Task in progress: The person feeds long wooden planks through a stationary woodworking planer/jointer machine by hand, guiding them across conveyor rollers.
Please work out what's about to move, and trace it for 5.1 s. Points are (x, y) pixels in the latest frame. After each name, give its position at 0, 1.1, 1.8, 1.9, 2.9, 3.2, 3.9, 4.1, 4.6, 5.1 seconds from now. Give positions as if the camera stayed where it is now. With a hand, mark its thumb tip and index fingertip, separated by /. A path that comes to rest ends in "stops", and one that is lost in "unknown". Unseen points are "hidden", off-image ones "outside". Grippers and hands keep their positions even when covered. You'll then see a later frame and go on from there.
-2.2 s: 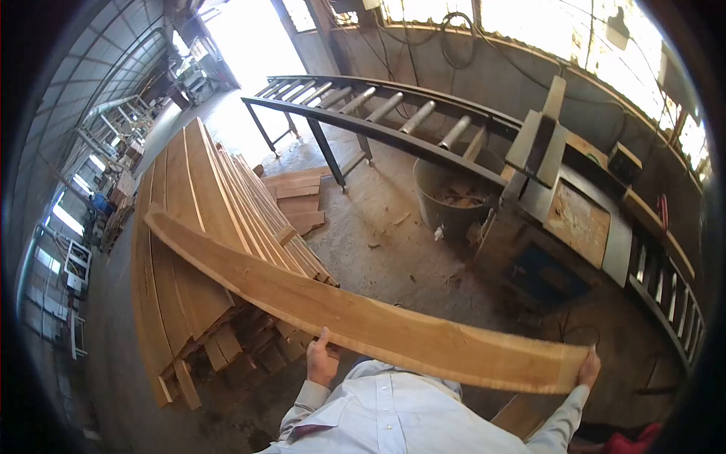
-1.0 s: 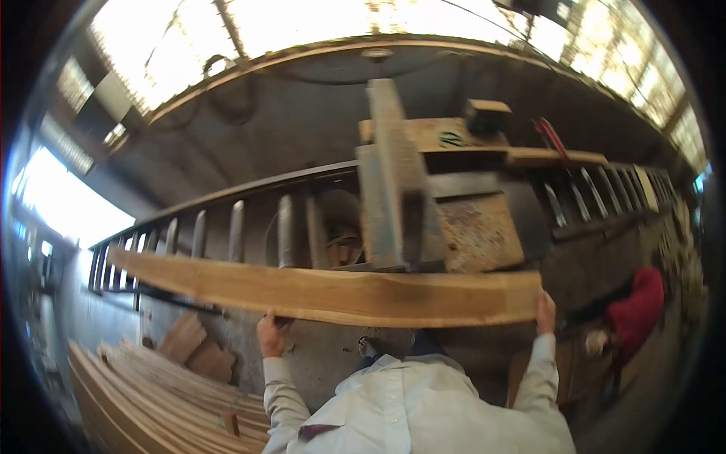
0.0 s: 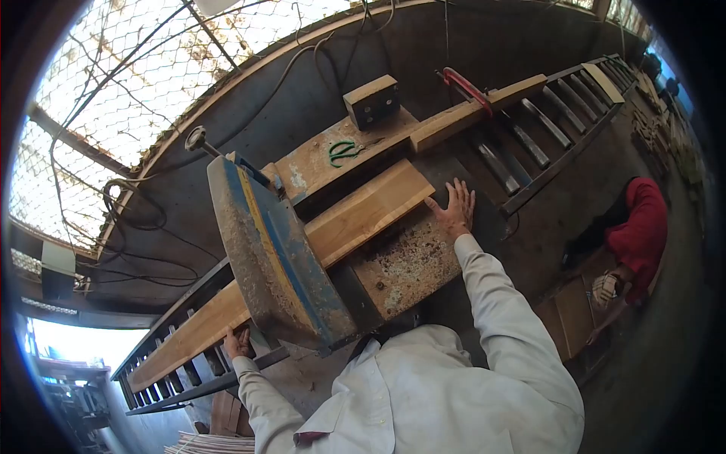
long wooden plank with pale edge: (278, 270) (223, 300) (269, 269) (264, 270) (252, 277) (249, 276) (225, 296) (224, 297) (209, 305) (251, 282)
short cut wooden board: hidden hidden hidden hidden hidden hidden (418, 213) (473, 181) (517, 154) (517, 154)
left hand: (224, 325)/(233, 325) (225, 312)/(234, 311) (249, 303)/(246, 298) (250, 305)/(244, 300) (226, 311)/(235, 312) (225, 309)/(238, 311) (224, 309)/(237, 312) (226, 309)/(238, 309) (224, 311)/(232, 310) (228, 315)/(235, 311)
right hand: (428, 201)/(452, 182) (430, 187)/(445, 173) (431, 188)/(444, 176) (431, 189)/(443, 177) (431, 197)/(438, 189) (379, 208)/(388, 211) (446, 211)/(446, 212) (503, 174)/(501, 177) (443, 222)/(453, 199) (425, 196)/(444, 174)

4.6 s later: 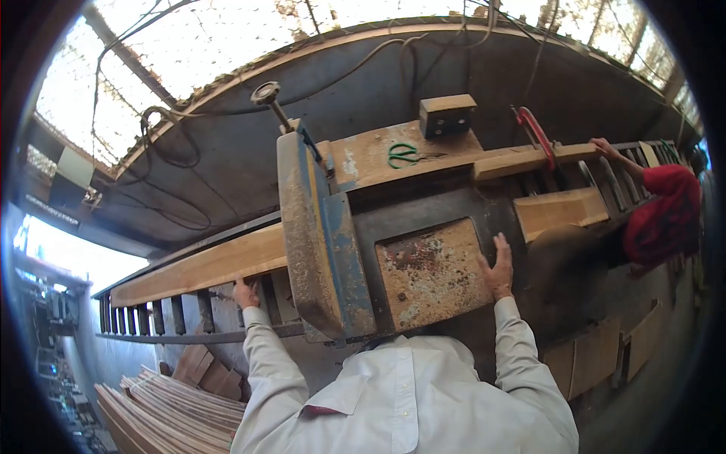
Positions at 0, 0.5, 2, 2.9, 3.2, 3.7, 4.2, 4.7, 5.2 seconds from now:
long wooden plank with pale edge: (221, 262) (272, 252) (272, 251) (283, 249) (286, 248) (240, 260) (220, 272) (256, 256) (316, 235)
short cut wooden board: hidden hidden hidden hidden hidden (482, 271) (610, 250) (580, 224) (580, 224)
left hand: (235, 273)/(243, 274) (238, 279)/(246, 276) (247, 273)/(257, 274) (249, 274)/(256, 274) (248, 273)/(256, 274) (268, 285)/(253, 270) (259, 281)/(248, 268) (285, 272)/(293, 273) (248, 271)/(251, 272)
right hand: (482, 256)/(498, 237) (472, 226)/(495, 211) (473, 219)/(491, 209) (414, 229)/(409, 234) (409, 231)/(409, 236) (445, 263)/(442, 262) (538, 240)/(546, 237) (483, 255)/(499, 239) (469, 221)/(491, 208)

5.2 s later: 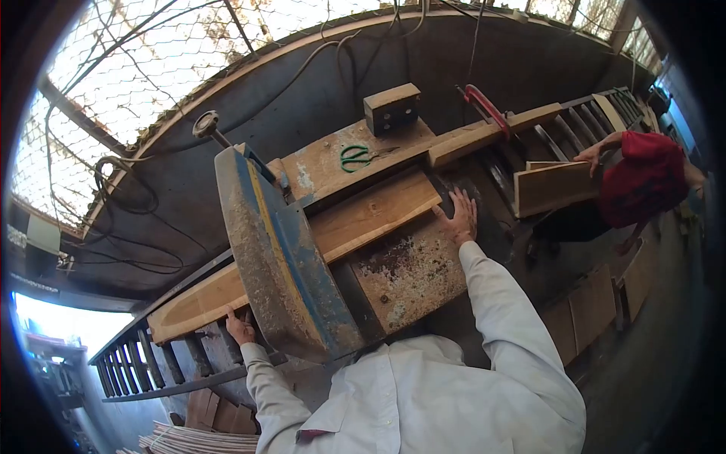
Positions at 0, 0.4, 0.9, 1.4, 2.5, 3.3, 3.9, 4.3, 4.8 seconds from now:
long wooden plank with pale edge: (284, 257) (287, 258) (255, 276) (260, 273) (280, 262) (220, 294) (256, 279) (283, 259) (325, 240)
short cut wooden board: hidden hidden hidden hidden hidden (443, 217) (543, 182) stops
left hand: (227, 306)/(231, 306) (234, 305)/(240, 303) (222, 311)/(233, 310) (223, 311)/(232, 310) (222, 310)/(234, 310) (221, 310)/(231, 309) (268, 300)/(276, 300) (225, 309)/(229, 307) (235, 302)/(244, 300)
right hand: (434, 209)/(454, 191) (434, 208)/(450, 191) (432, 206)/(449, 189) (435, 206)/(452, 190) (391, 221)/(391, 227) (471, 230)/(468, 233) (444, 228)/(454, 214) (432, 219)/(451, 200) (432, 202)/(452, 189)

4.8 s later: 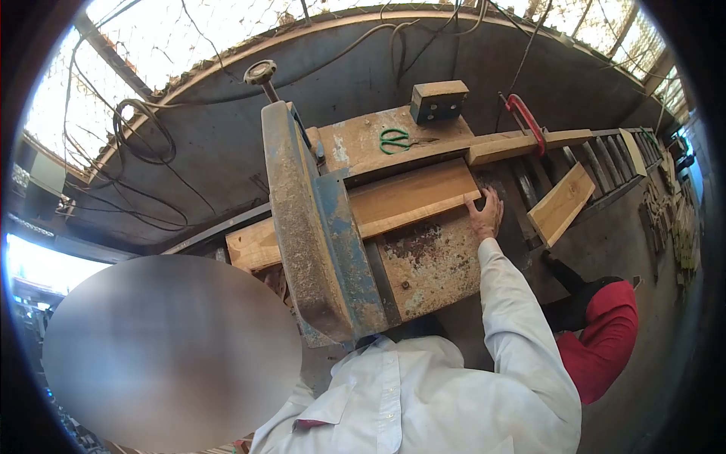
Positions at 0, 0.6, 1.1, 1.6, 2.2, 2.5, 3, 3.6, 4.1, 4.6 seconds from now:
long wooden plank with pale edge: (357, 216) (349, 216) (353, 219) (351, 215) (363, 212) (359, 215) (247, 283) (297, 325) (549, 207) (580, 189)
short cut wooden board: hidden hidden hidden hidden hidden hidden (445, 215) (594, 202) (645, 200) (645, 200)
left hand: (247, 267)/(256, 267) (237, 267)/(243, 267) (237, 266)/(244, 266) (237, 269)/(243, 268) (239, 262)/(245, 258) (244, 282)/(246, 277) (243, 325)/(234, 323) (258, 369)/(243, 351) (515, 210)/(512, 205) (521, 307)/(517, 310)
right hand: (468, 198)/(487, 189) (467, 197)/(483, 188) (468, 196)/(484, 188) (468, 196)/(477, 189) (466, 203)/(486, 192) (469, 208)/(485, 194) (428, 215)/(418, 219) (576, 202)/(569, 207) (522, 310)/(518, 310) (492, 349)/(490, 349)

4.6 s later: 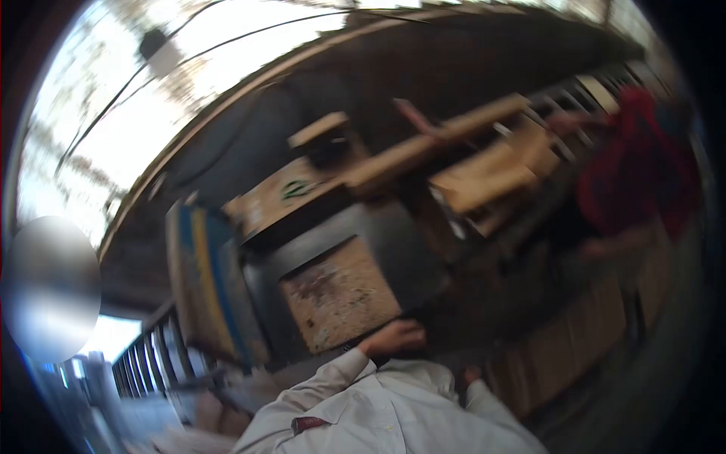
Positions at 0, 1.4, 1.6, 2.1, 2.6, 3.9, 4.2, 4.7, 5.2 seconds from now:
left hand: (422, 335)/(424, 337) outside outside outside outside outside outside outside outside
right hand: (463, 367)/(462, 367) (345, 452)/(347, 447) outside outside outside outside outside outside outside

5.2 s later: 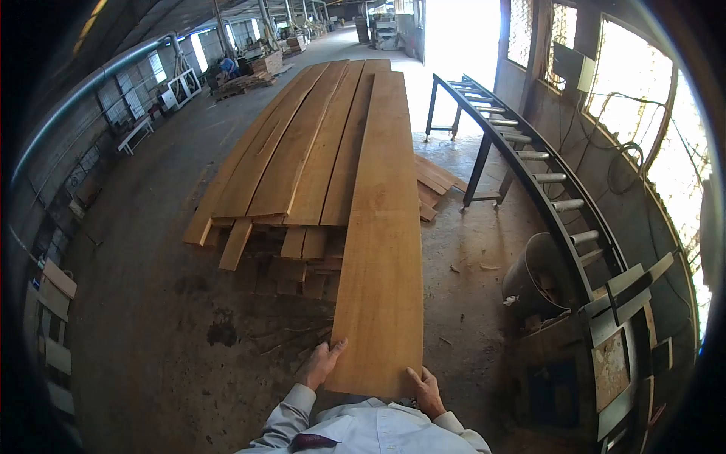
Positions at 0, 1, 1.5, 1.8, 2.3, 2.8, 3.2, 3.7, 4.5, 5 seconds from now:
wide long wooden plank: (385, 210) (383, 215) (384, 212) (383, 210) (381, 209) (398, 224) (492, 263) (572, 278) (577, 224) (586, 263)
left hand: (345, 343)/(337, 351) (350, 346)/(339, 351) (355, 348)/(339, 351) (345, 347)/(330, 347) (301, 321)/(292, 313) (309, 313)/(309, 312) (444, 341)/(443, 340) (531, 353)/(522, 357) (546, 213)/(532, 203) (580, 224)/(568, 214)
right hand: (409, 371)/(407, 368) (403, 362)/(405, 356) (404, 361)/(407, 359) (392, 364)/(399, 360) (333, 358)/(336, 355) (347, 360)/(349, 359) (505, 407)/(491, 384) (564, 415)/(551, 395) (607, 391)/(599, 394) (643, 376)/(639, 387)

